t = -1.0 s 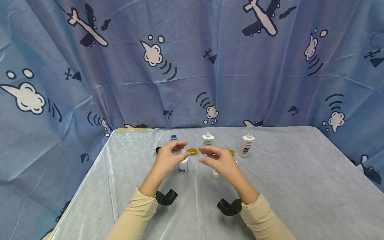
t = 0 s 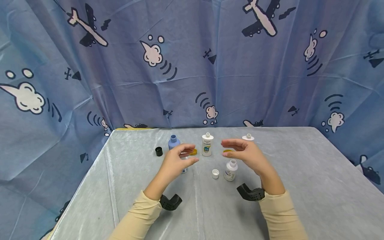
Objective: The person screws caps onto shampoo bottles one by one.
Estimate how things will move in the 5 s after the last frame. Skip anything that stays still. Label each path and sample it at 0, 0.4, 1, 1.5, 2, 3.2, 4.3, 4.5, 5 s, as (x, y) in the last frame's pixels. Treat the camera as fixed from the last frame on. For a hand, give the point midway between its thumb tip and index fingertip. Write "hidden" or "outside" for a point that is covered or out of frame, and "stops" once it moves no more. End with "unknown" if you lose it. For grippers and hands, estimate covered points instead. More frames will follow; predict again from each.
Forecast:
small white shampoo bottle: (231, 171) (231, 171) (231, 171) (231, 171) (231, 171) (230, 171) (230, 167) (231, 163) (228, 163)
white screw cap: (215, 174) (215, 174) (215, 174) (215, 174) (215, 174) (215, 173) (213, 166) (212, 163) (210, 160)
left hand: (204, 152) (206, 155) (211, 158) (216, 164) (222, 168) (225, 173) (222, 165) (220, 164) (218, 160)
right hand: (228, 148) (233, 153) (237, 156) (238, 160) (236, 162) (235, 166) (234, 165) (234, 160) (230, 158)

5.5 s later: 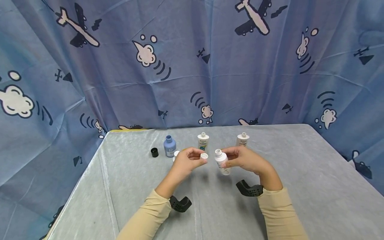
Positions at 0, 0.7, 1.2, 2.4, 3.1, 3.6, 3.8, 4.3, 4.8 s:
right hand: (225, 158) (222, 158) (221, 161) stops

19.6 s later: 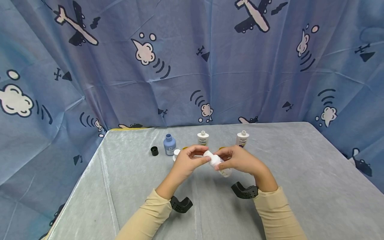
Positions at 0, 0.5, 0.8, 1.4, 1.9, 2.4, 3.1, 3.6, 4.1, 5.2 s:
white screw cap: (208, 155) (207, 155) (207, 155) (207, 156) (208, 156) (207, 152) (206, 153) (212, 150) (217, 150) (220, 152)

